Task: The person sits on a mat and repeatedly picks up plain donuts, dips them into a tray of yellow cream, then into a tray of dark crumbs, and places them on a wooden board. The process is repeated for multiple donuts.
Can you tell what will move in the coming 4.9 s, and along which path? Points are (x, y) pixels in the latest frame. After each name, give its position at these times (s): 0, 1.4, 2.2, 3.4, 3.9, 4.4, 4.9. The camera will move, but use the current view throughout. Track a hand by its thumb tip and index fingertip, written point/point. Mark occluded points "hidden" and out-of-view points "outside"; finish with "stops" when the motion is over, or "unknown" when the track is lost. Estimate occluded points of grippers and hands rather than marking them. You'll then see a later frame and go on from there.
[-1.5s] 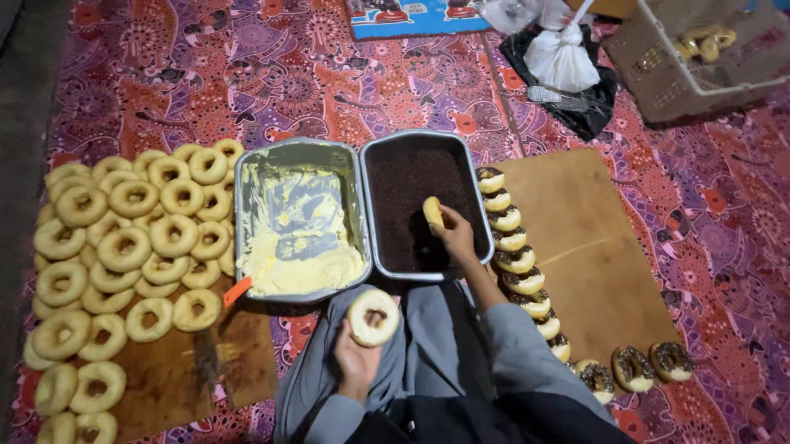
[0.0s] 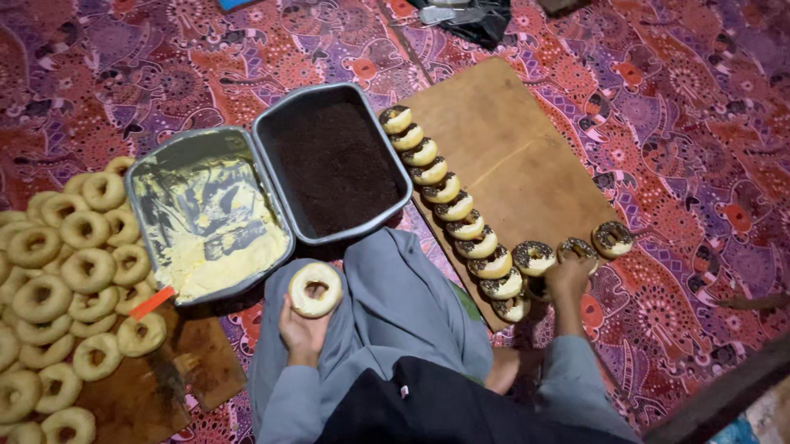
ring donut: (315, 290) (482, 211) (526, 240) stops
ring donut: (141, 333) (141, 333) (141, 333) (139, 338) (248, 320) (214, 273) (213, 280)
ring donut: (96, 356) (96, 356) (96, 356) (115, 346) (242, 334) (241, 314) (237, 308)
left hand: (285, 295)/(306, 277) (281, 289)/(297, 275) (277, 301)/(293, 286) (132, 342)/(103, 362) (224, 333)/(227, 322) (209, 328)/(226, 304) (208, 325)/(220, 300)
right hand: (550, 256)/(557, 246) (504, 215)/(496, 206) (541, 254)/(548, 248) (320, 263)/(315, 248) (255, 325)/(247, 302) (231, 280)/(216, 273) (228, 288)/(217, 279)

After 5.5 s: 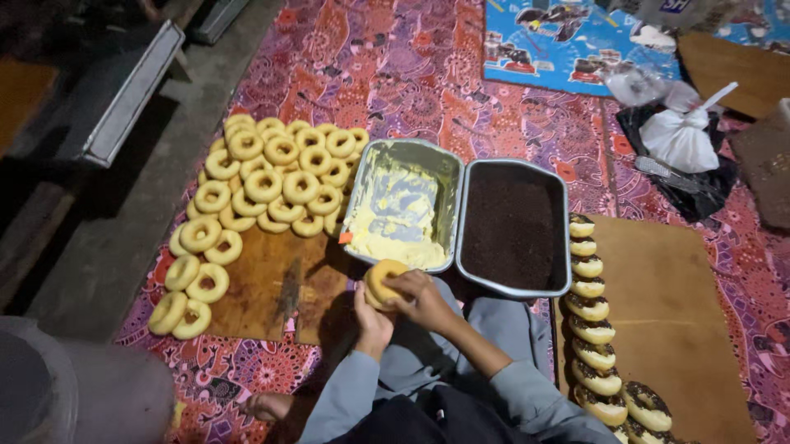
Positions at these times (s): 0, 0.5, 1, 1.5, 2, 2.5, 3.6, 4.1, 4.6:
ring donut: (389, 280) (456, 299) (484, 310) (489, 318) (519, 324) (545, 316) (526, 338) (535, 338) (527, 342)
ring donut: (378, 292) (425, 309) (463, 315) (459, 316) (481, 317) (494, 324) (495, 332) (496, 333) (488, 324)
left hand: (358, 285)/(379, 272) (399, 292)/(417, 280) (442, 308)/(449, 287) (429, 300)/(449, 290) (440, 301)/(461, 292) (445, 305)/(469, 297) (454, 318)/(469, 304) (451, 313)/(473, 302) (446, 307)/(469, 301)
right hand: (396, 295)/(395, 276) (443, 311)/(444, 289) (468, 310)/(472, 291) (467, 331)/(467, 305) (487, 337)/(485, 309) (502, 331)/(504, 300) (492, 351)/(494, 325) (496, 346)/(501, 316) (491, 353)/(492, 324)

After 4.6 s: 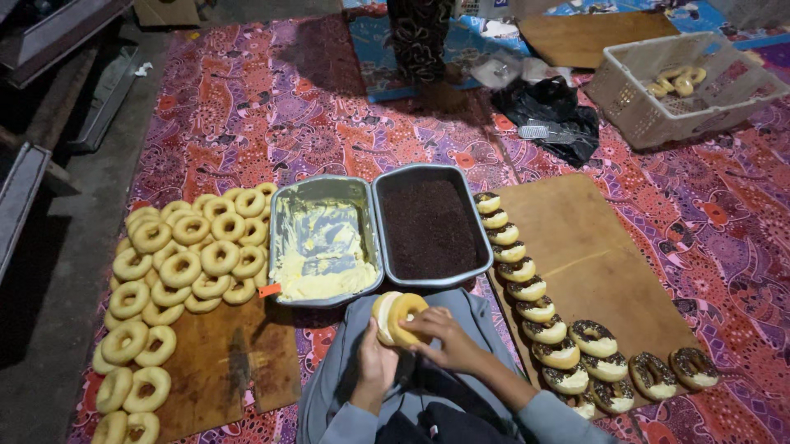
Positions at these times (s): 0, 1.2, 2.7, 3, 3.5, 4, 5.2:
ring donut: (409, 319) (335, 288) (404, 295) (398, 304) (411, 262) (427, 251) (577, 315)
ring donut: (388, 318) (289, 352) (390, 327) (375, 322) (368, 311) (390, 318) (396, 318)
left hand: (370, 319)/(391, 306) (260, 368)/(278, 344) (369, 323)/(387, 308) (355, 323)/(373, 307) (346, 314)/(364, 303) (368, 319)/(388, 310) (372, 314)/(393, 306)
right hand: (412, 345)/(405, 318) (334, 306)/(327, 292) (402, 321)/(398, 295) (397, 327)/(391, 303) (421, 279)/(415, 256) (423, 264)/(422, 256) (594, 318)/(599, 311)

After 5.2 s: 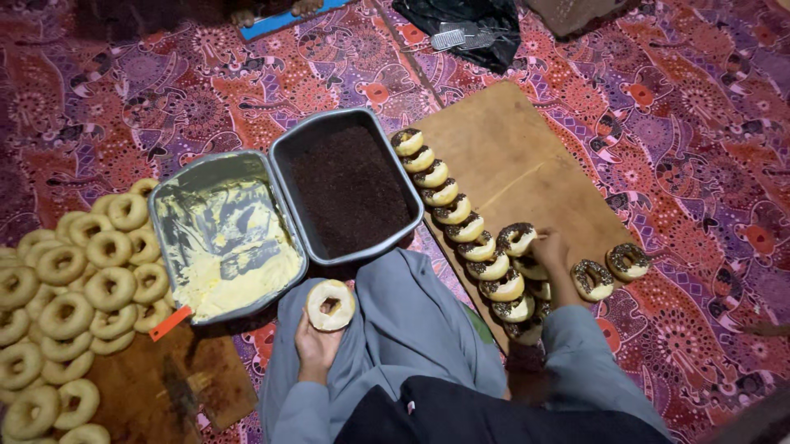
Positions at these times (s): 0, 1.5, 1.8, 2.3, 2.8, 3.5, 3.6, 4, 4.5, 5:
ring donut: (330, 305) (370, 223) (475, 228) (509, 220) (502, 227) stops
ring donut: outside outside outside outside outside outside outside outside (262, 327) (191, 295)
ring donut: outside outside outside outside outside outside outside outside (232, 388) (191, 380)
left hand: (304, 305)/(326, 287) (320, 301)/(340, 293) (317, 301)/(336, 294) (317, 303)/(334, 296) (211, 376)/(226, 366) outside outside (174, 415)/(143, 417) (278, 343)/(262, 342) (219, 357)/(233, 338)
right hand: (533, 239)/(537, 230) (381, 216)/(370, 209) (497, 222)/(489, 216) (521, 222)/(529, 209) (460, 251)/(463, 240) (295, 286)/(286, 274) (280, 290)/(272, 280) (261, 331)/(254, 327) (315, 299)/(315, 278) (245, 283)/(233, 274)

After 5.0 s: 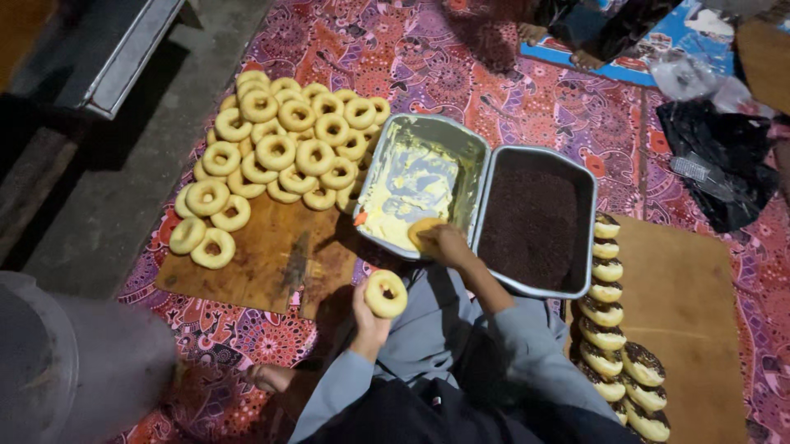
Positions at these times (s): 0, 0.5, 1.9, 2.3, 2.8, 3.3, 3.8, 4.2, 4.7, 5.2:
ring donut: (427, 234) (416, 229) (474, 312) (491, 314) (505, 314) (526, 292) (549, 248) (540, 258) (676, 350) (662, 344)
ring donut: (385, 294) (391, 278) (457, 315) (450, 307) (458, 312) (461, 302) (460, 314) (464, 313) (458, 311) (463, 315)
left hand: (362, 280)/(378, 274) (367, 269)/(383, 262) (430, 303)/(436, 277) (421, 287)/(443, 277) (423, 291)/(446, 283) (425, 280)/(446, 274) (427, 297)/(448, 295) stops
right hand: (423, 244)/(419, 230) (413, 252)/(406, 239) (465, 307)/(471, 284) (471, 322)/(481, 294) (481, 334)/(481, 303) (492, 314)/(500, 283) (536, 258)/(542, 243) (538, 267)/(536, 257) (686, 367)/(688, 354) (667, 354)/(681, 349)

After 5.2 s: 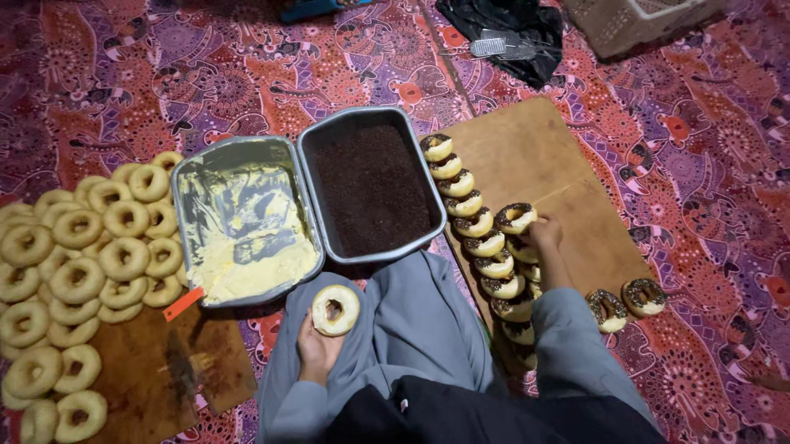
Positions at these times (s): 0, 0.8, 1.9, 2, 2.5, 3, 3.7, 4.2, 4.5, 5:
ring donut: (334, 310) (383, 233) (513, 198) (507, 198) (497, 202) stops
ring donut: (77, 280) (77, 280) (77, 280) (77, 280) (77, 280) (77, 280) (72, 271) (238, 330) (306, 301) (267, 246)
ring donut: (123, 259) (123, 259) (123, 259) (123, 259) (123, 259) (123, 259) (86, 254) (253, 335) (275, 335) (261, 322)
left hand: (308, 309)/(328, 294) (324, 296)/(341, 290) (312, 300)/(328, 291) (306, 307)/(321, 296) (170, 388)/(178, 373) (93, 310)/(99, 318) (94, 252)/(43, 288) (241, 334)/(222, 345) (275, 336)/(257, 326) (229, 327)/(251, 309)
right hand: (526, 222)/(535, 211) (396, 229)/(386, 223) (528, 196)/(531, 187) (521, 197)/(528, 186) (494, 206)/(500, 204) (465, 223)/(472, 211) (473, 234)/(481, 221) (323, 279)/(316, 264) (310, 295)/(301, 293) (274, 266)/(270, 252)

